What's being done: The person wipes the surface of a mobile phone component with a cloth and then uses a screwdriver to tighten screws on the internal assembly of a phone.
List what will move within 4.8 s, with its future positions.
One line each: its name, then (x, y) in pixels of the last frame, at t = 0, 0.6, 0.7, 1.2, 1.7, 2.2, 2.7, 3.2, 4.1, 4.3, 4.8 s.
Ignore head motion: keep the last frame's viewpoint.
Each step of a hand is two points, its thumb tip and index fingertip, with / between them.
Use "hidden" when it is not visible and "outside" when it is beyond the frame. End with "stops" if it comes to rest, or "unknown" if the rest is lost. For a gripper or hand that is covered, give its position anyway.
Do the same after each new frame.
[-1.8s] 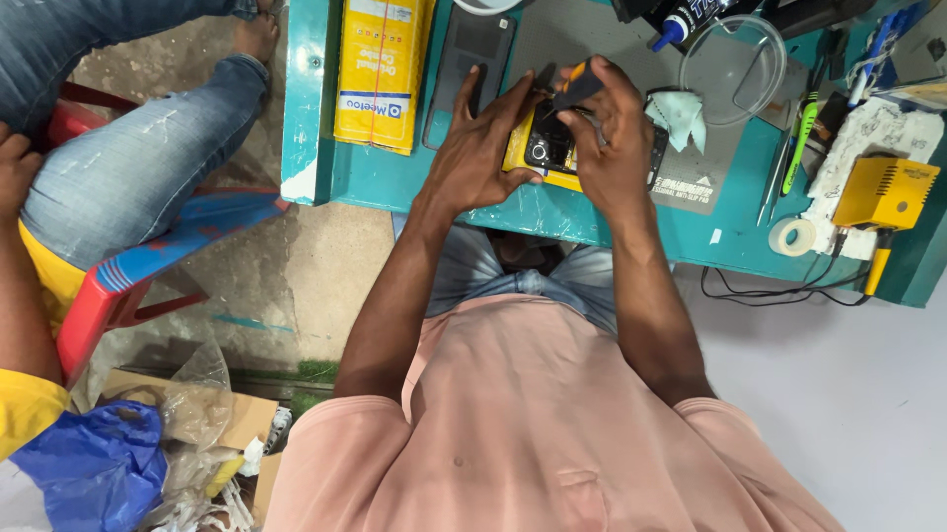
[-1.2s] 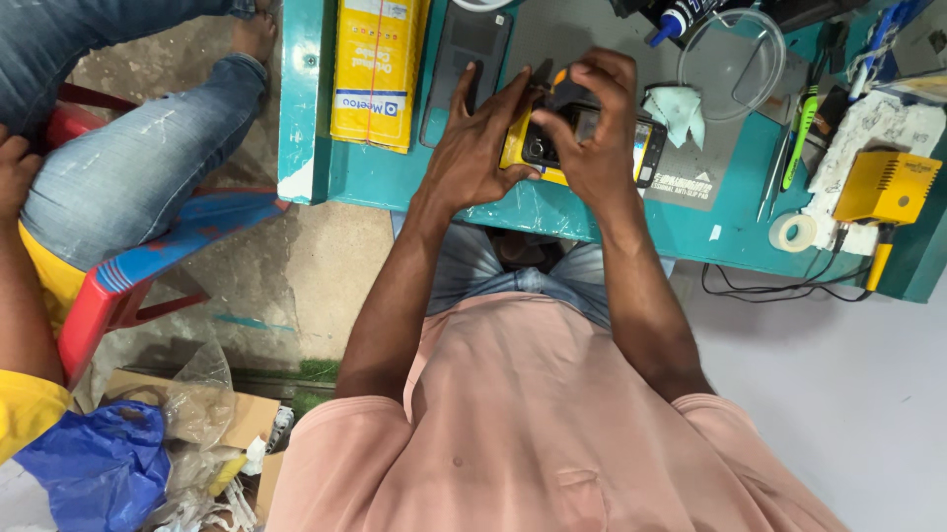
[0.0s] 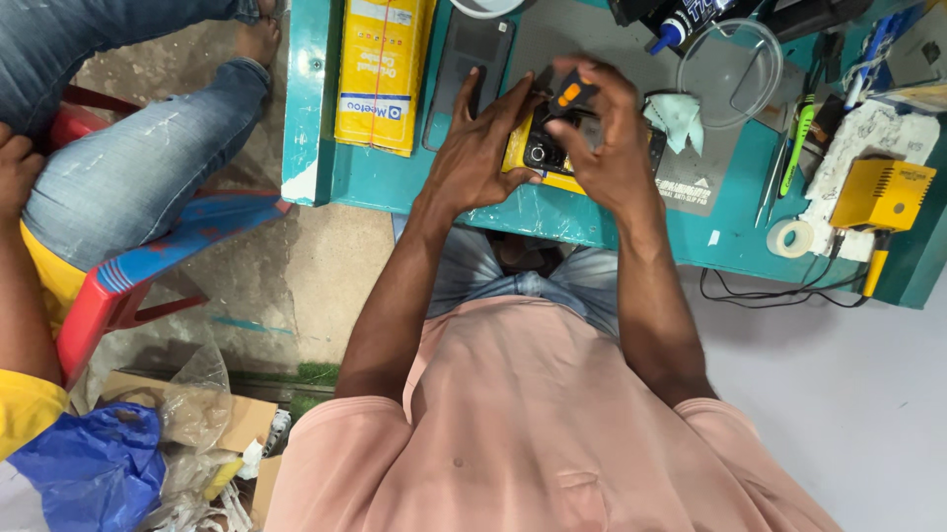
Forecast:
black and orange screwdriver: (565, 96) (613, 105) (619, 118) (592, 157) (557, 164) (556, 165) (557, 164) (562, 160) (564, 155) (575, 150) (576, 161)
left hand: (541, 187)/(522, 72) (543, 191)/(523, 72) (543, 191)/(523, 72) (539, 176)/(526, 73) (536, 175)/(524, 73) (525, 170)/(523, 75) (531, 171)/(522, 75) stops
right hand: (543, 128)/(581, 69) (575, 119)/(656, 73) (581, 136)/(662, 98) (563, 169)/(624, 142) (539, 179)/(566, 162) (567, 169)/(561, 158) (553, 183)/(570, 162) (546, 176)/(568, 143) (548, 183)/(576, 148) (559, 169)/(594, 133) (550, 186)/(590, 154)

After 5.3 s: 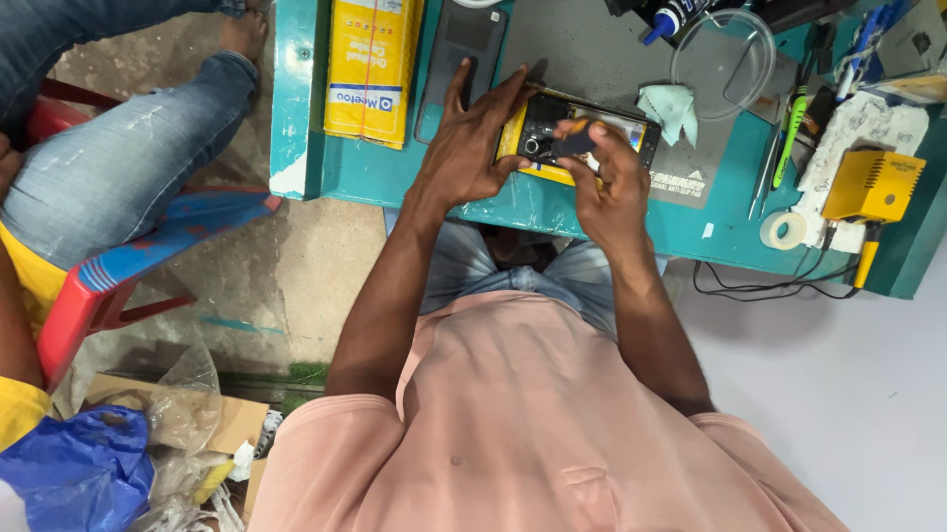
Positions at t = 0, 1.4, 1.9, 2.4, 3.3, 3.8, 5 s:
black and orange screwdriver: (571, 145) (559, 140) (613, 143) (597, 154) (576, 159) (581, 153) (582, 151)
right hand: (555, 161)/(590, 124) (542, 169)/(567, 128) (587, 164)/(655, 129) (572, 169)/(625, 142) (564, 178)/(594, 160) (562, 167)/(604, 143) (566, 160)/(601, 131)

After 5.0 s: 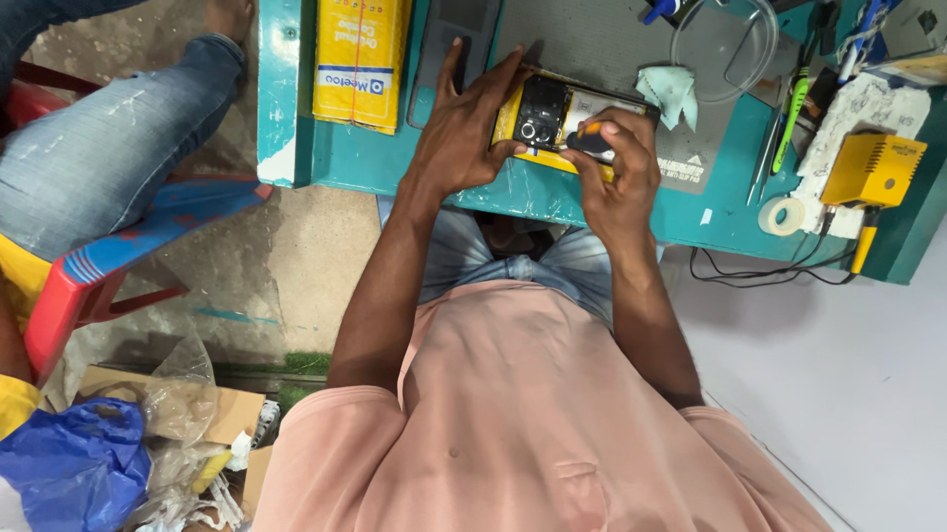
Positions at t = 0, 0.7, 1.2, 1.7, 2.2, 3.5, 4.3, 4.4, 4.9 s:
black and orange screwdriver: (586, 139) (585, 131) (586, 134) (601, 125) (637, 142) (619, 164) (607, 145) (605, 144) (602, 133)
left hand: (538, 156)/(513, 47) (540, 154)/(513, 47) (537, 155)/(516, 50) (536, 151)/(513, 46) (529, 152)/(537, 87) (539, 167)/(550, 158) (539, 158)/(537, 145) (542, 154)/(531, 122) (541, 158)/(523, 94)
right hand: (569, 148)/(606, 118) (569, 149)/(608, 113) (562, 161)/(602, 126) (575, 144)/(634, 101) (607, 152)/(700, 134) (589, 170)/(678, 169) (578, 156)/(655, 134) (578, 155)/(650, 128) (580, 149)/(642, 112)

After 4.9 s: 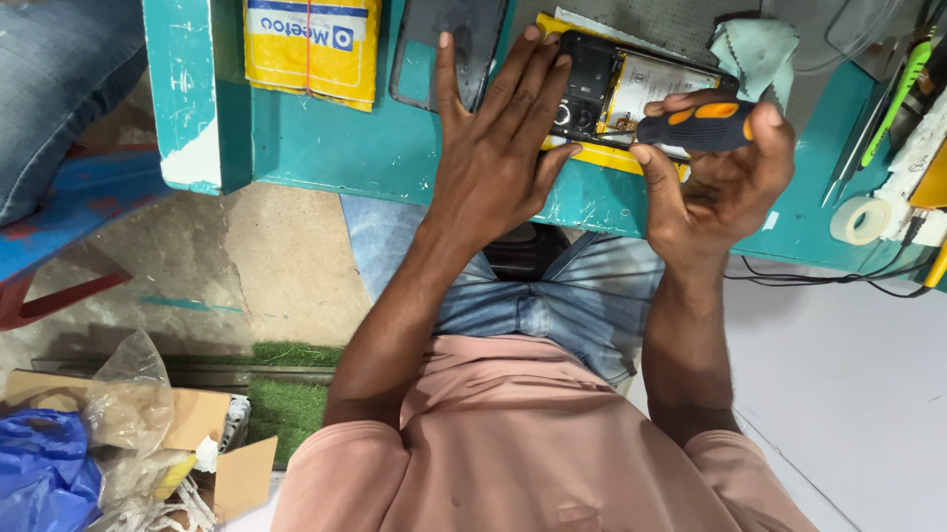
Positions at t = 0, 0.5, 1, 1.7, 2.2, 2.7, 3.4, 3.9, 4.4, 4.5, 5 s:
black and orange screwdriver: (681, 129) (687, 117) (669, 124) (640, 143) (653, 140) (655, 139) (658, 157) (655, 152) (661, 141) (659, 145) (659, 154)
left hand: (576, 148)/(561, 55) (576, 148)/(560, 60) (576, 146)/(560, 54) (571, 147)/(559, 42) (573, 146)/(559, 40) stops
right hand: (636, 144)/(762, 107) (635, 137)/(774, 101) (627, 145)/(737, 100) (630, 143)/(674, 133) (627, 150)/(708, 136) (625, 145)/(717, 127) (617, 163)/(701, 150) (623, 150)/(711, 136) (611, 150)/(719, 129) (625, 142)/(724, 133) (632, 153)/(721, 145)

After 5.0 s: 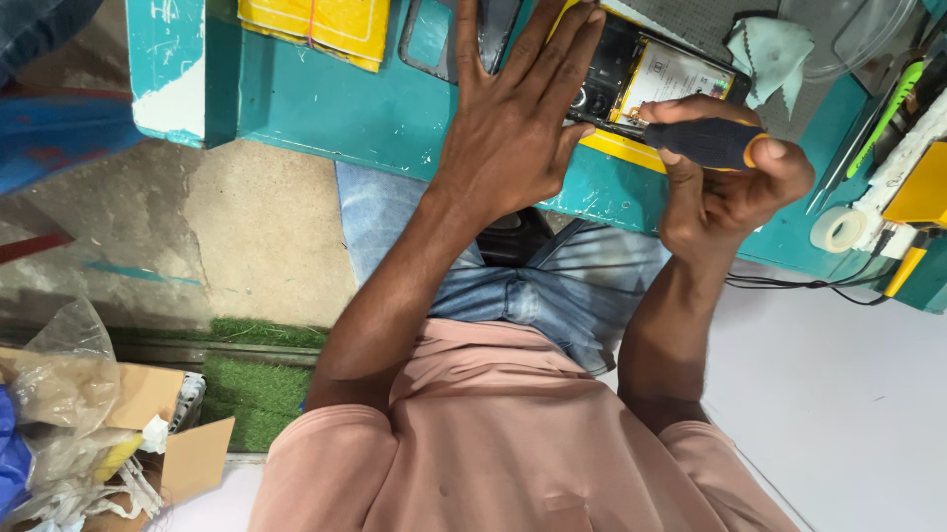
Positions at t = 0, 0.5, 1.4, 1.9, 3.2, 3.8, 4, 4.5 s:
black and orange screwdriver: (688, 140) (724, 101) (705, 157) (801, 189) (760, 207) (781, 240) (791, 255) (786, 266)
left hand: (587, 131)/(588, 13) (588, 129)/(588, 11) (586, 134)/(584, 23) (580, 134)/(578, 32) (572, 135)/(568, 33) (644, 219)/(655, 176) (688, 270)/(693, 228) (692, 256)/(693, 248)
right hand: (655, 140)/(759, 132) (680, 120)/(829, 89) (664, 157)/(811, 177) (759, 181)/(908, 222) (709, 203)/(844, 230) (758, 238)/(871, 261) (776, 253)/(873, 272) (771, 261)/(881, 281)

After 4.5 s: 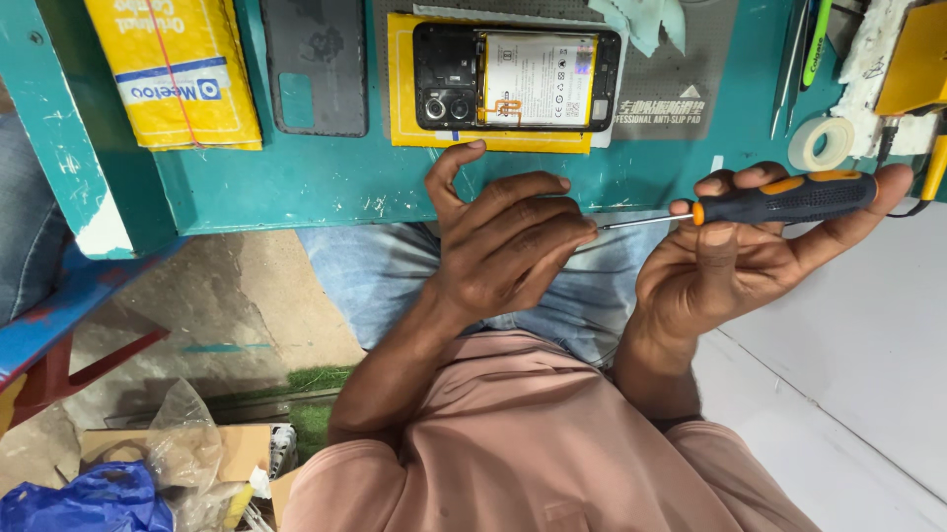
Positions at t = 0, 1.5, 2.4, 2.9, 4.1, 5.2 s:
black and orange screwdriver: (752, 204) (698, 150) (673, 134) (681, 129) (688, 130) (691, 116)
left hand: (596, 234)/(588, 228) (489, 145)/(420, 36) (484, 136)/(408, 33) (484, 142)/(409, 34) (479, 135)/(410, 30) (478, 135)/(406, 33)
right hand: (717, 208)/(897, 189) (650, 151)/(793, 150) (621, 147)/(734, 126) (639, 143)/(753, 110) (628, 160)/(741, 120) (630, 140)/(772, 94)

